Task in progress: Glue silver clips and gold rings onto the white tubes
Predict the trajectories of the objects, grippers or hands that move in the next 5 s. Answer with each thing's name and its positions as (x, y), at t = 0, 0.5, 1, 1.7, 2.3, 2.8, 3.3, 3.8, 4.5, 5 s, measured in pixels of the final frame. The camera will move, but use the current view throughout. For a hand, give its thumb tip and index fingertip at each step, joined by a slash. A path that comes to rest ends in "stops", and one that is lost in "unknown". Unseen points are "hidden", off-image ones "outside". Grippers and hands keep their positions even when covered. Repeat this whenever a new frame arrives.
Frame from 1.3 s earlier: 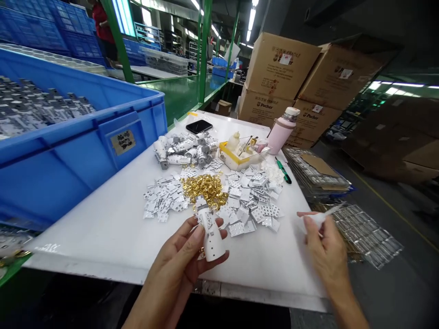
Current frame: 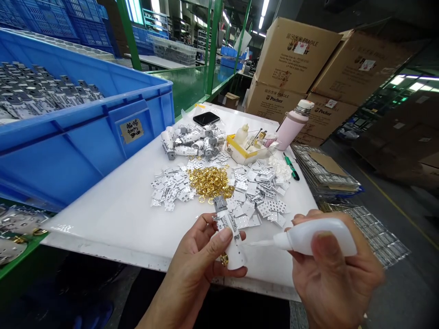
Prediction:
white glue squeeze bottle: (318, 238) (314, 239) (330, 249) (320, 250) (327, 262) (354, 268) (322, 255) (321, 255) (321, 260) (325, 265)
left hand: (230, 225)/(228, 218) (232, 223)/(229, 217) (230, 223)/(228, 217) (232, 223)/(230, 221) (232, 223)/(229, 218) (227, 224)/(235, 219) (229, 229)/(240, 217) stops
right hand: (313, 230)/(302, 229) (307, 230)/(298, 229) (337, 243)/(313, 237) (311, 242)/(300, 240) (319, 254)/(306, 249) (352, 260)/(327, 248) (315, 248)/(303, 243) (317, 248)/(307, 244) (316, 252)/(304, 245) (319, 259)/(306, 249)

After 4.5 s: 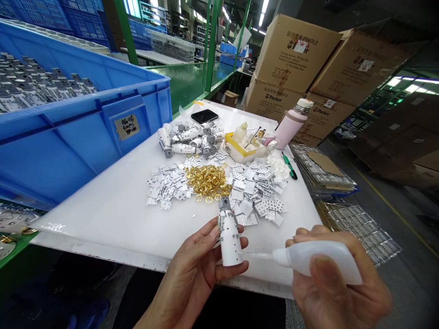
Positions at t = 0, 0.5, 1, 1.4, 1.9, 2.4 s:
white tube with gray top: (229, 234) (229, 233) (229, 231) (222, 227) (221, 228) (228, 237)
white glue squeeze bottle: (320, 261) (323, 266) (332, 243) (313, 202) (313, 207) (313, 207)
left hand: (225, 228)/(237, 216) (224, 229)/(235, 214) (224, 228)/(234, 217) (221, 223)/(227, 210) (220, 227)/(219, 211) (227, 229)/(233, 221)
right hand: (314, 252)/(301, 245) (317, 260)/(303, 249) (347, 232)/(317, 231) (304, 204)/(312, 204) (284, 218)/(285, 218) (292, 236)/(288, 232)

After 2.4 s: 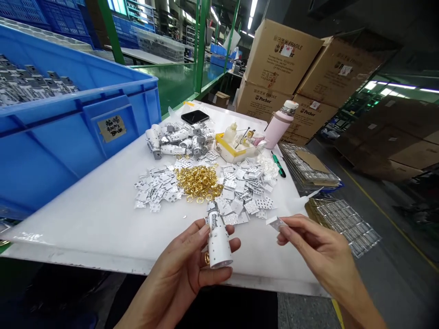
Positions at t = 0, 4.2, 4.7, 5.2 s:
white tube with gray top: (217, 236) hidden hidden (164, 220)
right hand: (279, 231)/(275, 227) (213, 161)/(214, 165) (207, 165)/(211, 159) (214, 161)/(217, 166)

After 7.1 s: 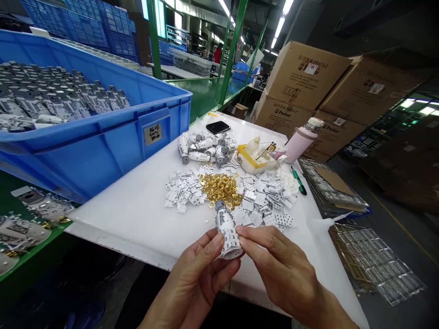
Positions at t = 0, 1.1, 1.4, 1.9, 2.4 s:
white tube with gray top: (227, 231) (243, 224) (251, 230) (254, 232) (255, 235)
left hand: (223, 228)/(230, 228) (244, 248)/(232, 241) (238, 243)/(233, 243) (236, 242)/(235, 239) (235, 246)/(235, 247)
right hand: (259, 257)/(237, 245) (240, 247)/(248, 218) (244, 251)/(246, 223) (243, 253)/(245, 226) (241, 258)/(244, 233)

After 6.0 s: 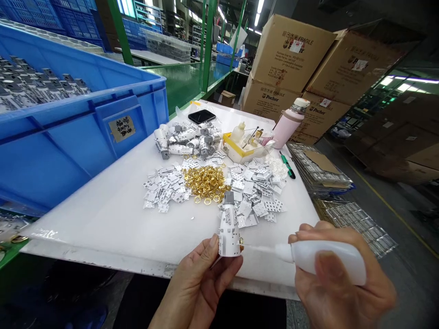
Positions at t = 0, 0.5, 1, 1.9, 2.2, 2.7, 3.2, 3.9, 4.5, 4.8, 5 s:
white tube with gray top: hidden hidden hidden (140, 215) (134, 220) (161, 216) (191, 213) (198, 211) (198, 211) (207, 216) (213, 221)
white glue squeeze bottle: (324, 260) (314, 258) (331, 208) (305, 225) stops
small silver-white patterned clip: hidden hidden hidden hidden (172, 201) (190, 210) (203, 219) (203, 224) (203, 229) (204, 237) (208, 241)
right hand: (318, 249)/(304, 242) (303, 247)/(295, 242) (334, 215)/(317, 213) (191, 205)/(184, 210) (186, 197)/(179, 209) (198, 215)/(198, 218) (217, 230)/(206, 228) (218, 231)/(205, 225) (217, 238)/(204, 235) (212, 236)/(219, 218) (214, 241)/(216, 222)

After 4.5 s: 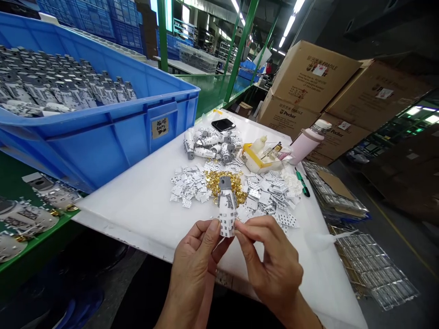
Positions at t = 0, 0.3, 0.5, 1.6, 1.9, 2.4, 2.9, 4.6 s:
white tube with gray top: (227, 208) (235, 214) (240, 220) (245, 221) (251, 221) (251, 221) (247, 220) (166, 146)
small silver-white patterned clip: (232, 225) (232, 232) (235, 236) (240, 239) (245, 240) (245, 241) (242, 237) hidden
left hand: (220, 222)/(219, 226) (225, 223)/(225, 236) (228, 226)/(229, 237) (234, 229)/(235, 242) (239, 230)/(237, 247) (239, 227)/(238, 243) (235, 225)/(239, 238) (165, 153)/(161, 148)
right hand: (242, 235)/(235, 229) (240, 232)/(245, 218) (242, 237)/(242, 221) (248, 237)/(249, 223) (254, 241)/(254, 223) (252, 239)/(254, 223) (249, 237)/(250, 217) unknown

